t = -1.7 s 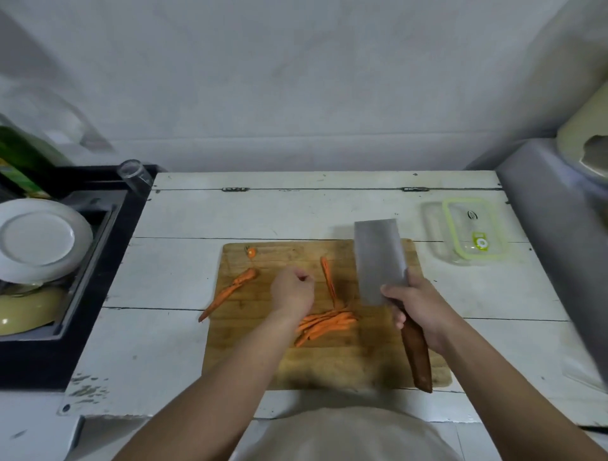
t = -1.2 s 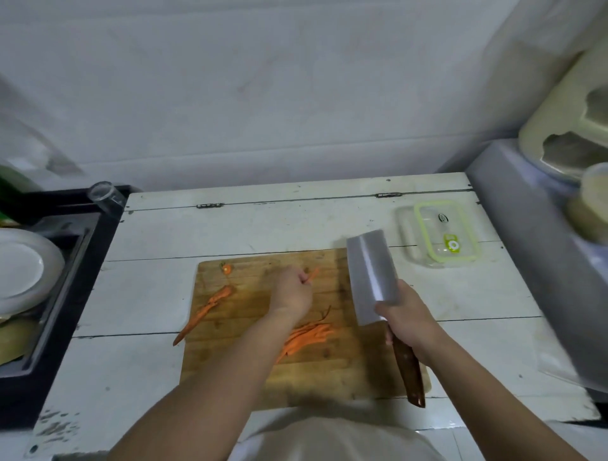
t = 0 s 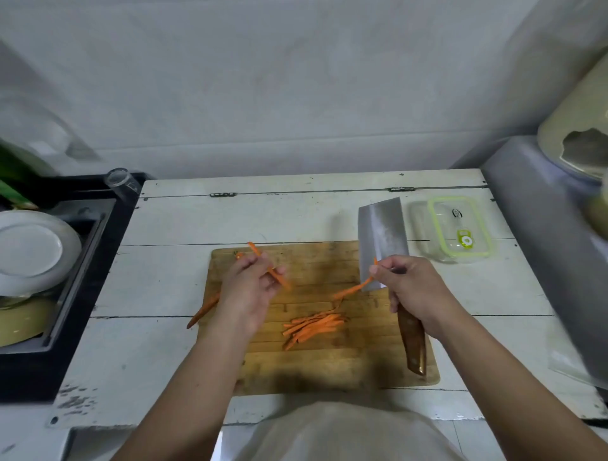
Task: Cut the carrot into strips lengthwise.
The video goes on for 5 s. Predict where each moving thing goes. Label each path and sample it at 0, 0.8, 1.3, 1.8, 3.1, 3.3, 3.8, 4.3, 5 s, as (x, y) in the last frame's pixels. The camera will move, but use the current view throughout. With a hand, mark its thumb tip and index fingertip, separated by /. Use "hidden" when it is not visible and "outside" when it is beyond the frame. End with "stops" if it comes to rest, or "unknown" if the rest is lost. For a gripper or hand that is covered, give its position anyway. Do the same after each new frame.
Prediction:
cleaver with wooden handle: (387, 255) (363, 260) (415, 264) (403, 279) (408, 280) (398, 275) (393, 273) (386, 270) (398, 271)
small bunch of carrot strips: (269, 267) (336, 287) (321, 299) (324, 309) (305, 280) (305, 278) (305, 278) (305, 278) (321, 282)
bunch of carrot strips: (313, 327) (313, 327) (313, 327) (313, 327) (313, 327) (328, 323) (314, 330) stops
left hand: (269, 257)/(269, 258) (341, 280)/(335, 284) (310, 296)/(313, 296) (329, 313)/(320, 297) (296, 288)/(296, 271) (338, 333)/(330, 302) (304, 337)/(297, 316) (265, 291)/(268, 287) (315, 289)/(319, 285)
right hand: (370, 265)/(373, 276) (339, 270)/(341, 279) (405, 284)/(392, 260) (410, 302)/(394, 276) (412, 306)/(404, 280) (403, 302)/(394, 277) (396, 299)/(387, 275) (392, 297)/(383, 273) (402, 298)/(396, 273)

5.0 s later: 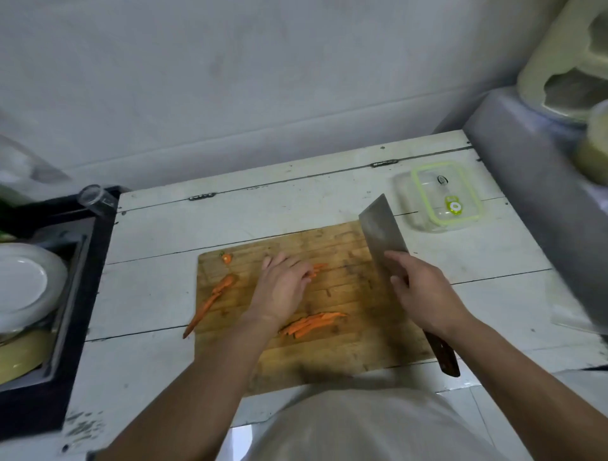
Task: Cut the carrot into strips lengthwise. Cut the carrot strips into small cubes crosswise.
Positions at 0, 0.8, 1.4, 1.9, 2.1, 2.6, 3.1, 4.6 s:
cleaver with wooden handle: (389, 249) (367, 257) (375, 252) (359, 256) (369, 255) (347, 270) (349, 278) (339, 268)
small bunch of carrot strips: (313, 271) (314, 268) (297, 274) (297, 274) (313, 269) (334, 291) stops
bunch of carrot strips: (313, 324) (313, 324) (325, 317) (219, 320) stops
left hand: (308, 279)/(311, 275) (316, 273)/(313, 251) (335, 324)/(336, 298) (287, 294)/(282, 270) (314, 272)/(312, 260) (326, 311)/(332, 294) (326, 313)/(334, 293) (326, 316)/(337, 293)
right hand: (395, 276)/(387, 251) (387, 280)/(376, 258) (388, 271)/(383, 255) (373, 274)/(366, 252) (386, 274)/(377, 253) (370, 299)/(360, 273) (378, 309)/(371, 298) (368, 299)/(364, 294)

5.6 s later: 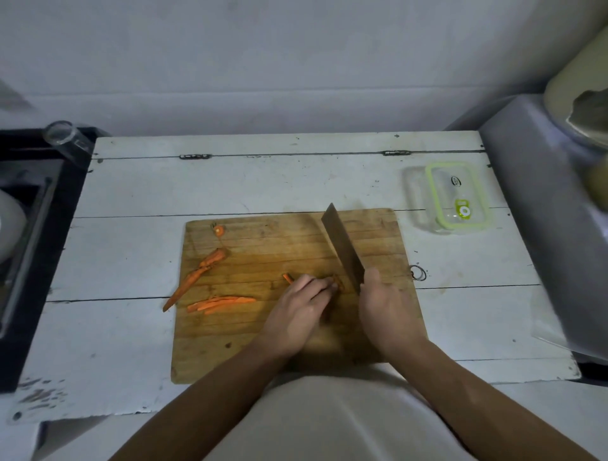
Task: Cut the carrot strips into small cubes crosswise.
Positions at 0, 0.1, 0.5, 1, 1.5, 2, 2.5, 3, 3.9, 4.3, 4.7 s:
cleaver with wooden handle: (346, 254) (346, 259) (340, 270) (349, 257) (342, 276) (327, 255) (338, 273) (332, 272) (335, 280) (325, 267) (341, 271)
small bunch of carrot strips: (331, 283) (333, 281) (332, 283) (332, 282) (330, 283) (327, 284) (328, 285) (325, 284) (325, 286) (324, 287) (289, 280)
left hand: (322, 302)/(334, 282) (320, 303)/(333, 282) (320, 306)/(333, 286) (316, 307)/(330, 285) (315, 308)/(330, 286) (323, 302)/(329, 290) (314, 307)/(326, 290) (317, 304)/(326, 291) (313, 306)/(326, 290) (316, 302)/(324, 293) (313, 315)/(326, 282)
right hand: (366, 285)/(366, 284) (370, 291)/(367, 289) (366, 304)/(360, 295) (371, 289)/(367, 285) (367, 310)/(362, 302) (352, 289)/(346, 283) (362, 304)/(359, 298) (362, 309)/(352, 300) (363, 321)/(357, 305) (356, 309)/(347, 301) (365, 306)/(363, 302)

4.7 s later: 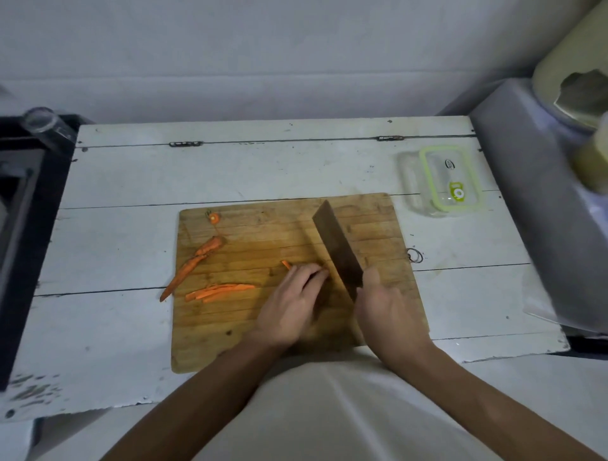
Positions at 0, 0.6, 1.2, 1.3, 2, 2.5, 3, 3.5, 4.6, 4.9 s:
cleaver with wooden handle: (341, 254) (318, 253) (327, 267) (328, 270) (311, 249) (325, 259) (311, 253) (335, 256) (343, 250) (349, 260)
small bunch of carrot strips: (288, 265) (319, 276) (317, 282) (317, 281) (317, 276) stops
left hand: (313, 299)/(326, 267) (316, 294)/(318, 284) (311, 284)/(313, 281) (312, 280)/(314, 282) (300, 288)/(309, 285) (309, 284)/(313, 282) (300, 292)/(310, 286) (305, 293)/(312, 278) (306, 294)/(313, 281) (303, 286)/(309, 274)
right hand: (366, 288)/(364, 283) (352, 292)/(342, 282) (352, 307)/(350, 294) (352, 311)/(350, 296) (343, 287)/(335, 278) (348, 289)/(351, 286) (342, 288)/(334, 285) (355, 285)/(359, 282) (361, 275)/(366, 277) (369, 283)/(374, 278)

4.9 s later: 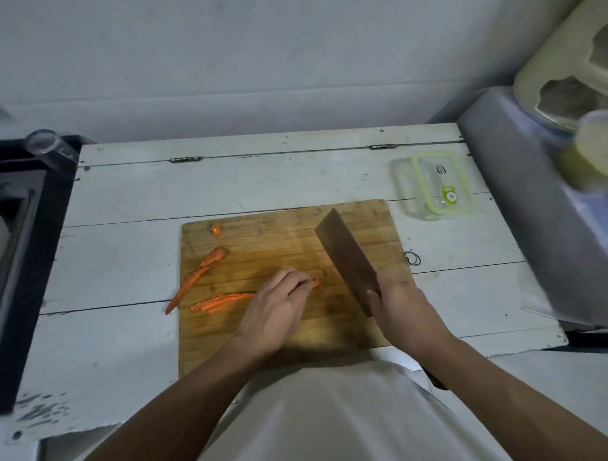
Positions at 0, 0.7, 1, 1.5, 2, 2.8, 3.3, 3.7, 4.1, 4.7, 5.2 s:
cleaver with wooden handle: (351, 264) (306, 261) (342, 257) (330, 265) (308, 254) (308, 261) (321, 264) (299, 257) (311, 259) (305, 250) (280, 247)
small bunch of carrot strips: (315, 283) (308, 286) (309, 285) (311, 283) (311, 284) (307, 287) (301, 285) (298, 285) (296, 286) (291, 285) (286, 286)
left hand: (306, 291)/(312, 280) (307, 308)/(311, 293) (307, 291)/(309, 293) (306, 290)/(302, 277) (305, 289)/(308, 289) (299, 285)/(303, 287) (295, 291)/(293, 278) (292, 286)/(294, 289) (286, 288)/(286, 275) (286, 287)/(286, 279) (278, 289)/(284, 288)
right hand: (371, 286)/(375, 280) (343, 302)/(332, 292) (368, 284)/(366, 282) (353, 292)/(356, 287) (338, 285)/(331, 283) (341, 302)/(332, 295) (342, 292)/(345, 293) (325, 289)/(320, 289) (332, 289)/(334, 291) (322, 282)/(325, 282) (303, 278)/(300, 278)

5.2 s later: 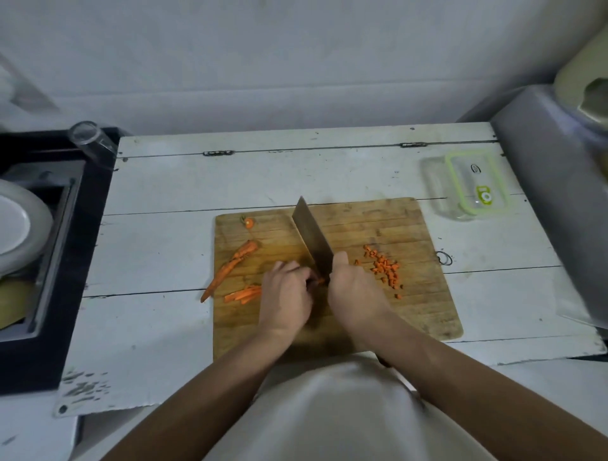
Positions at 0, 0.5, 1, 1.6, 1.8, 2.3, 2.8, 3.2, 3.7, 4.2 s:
cleaver with wooden handle: (314, 240) (320, 262) (313, 241) (324, 265) (369, 251) (386, 275) (399, 296) (394, 297) (384, 297) (386, 300)
bunch of carrot strips: (243, 295) (243, 295) (243, 295) (268, 286) (271, 288) (265, 295) stops
pile of diced carrot: (384, 268) (384, 268) (384, 268) (384, 268) (387, 264) (396, 254) (401, 268) stops
left hand: (308, 282)/(314, 282) (310, 281)/(311, 281) (310, 275)/(313, 278) (275, 290)/(275, 273) (292, 285)/(296, 271) (301, 250)/(320, 238) (385, 267)/(393, 255) (375, 258)/(395, 246) (350, 252)/(374, 241) (276, 259)/(284, 249)
right hand: (336, 272)/(333, 273) (344, 296)/(340, 290) (333, 271)/(333, 272) (350, 294)/(348, 290) (389, 274)/(392, 275) (445, 293)/(435, 282) (433, 308)/(429, 300) (436, 313)/(430, 307) (439, 316)/(433, 307) (424, 321)/(423, 320)

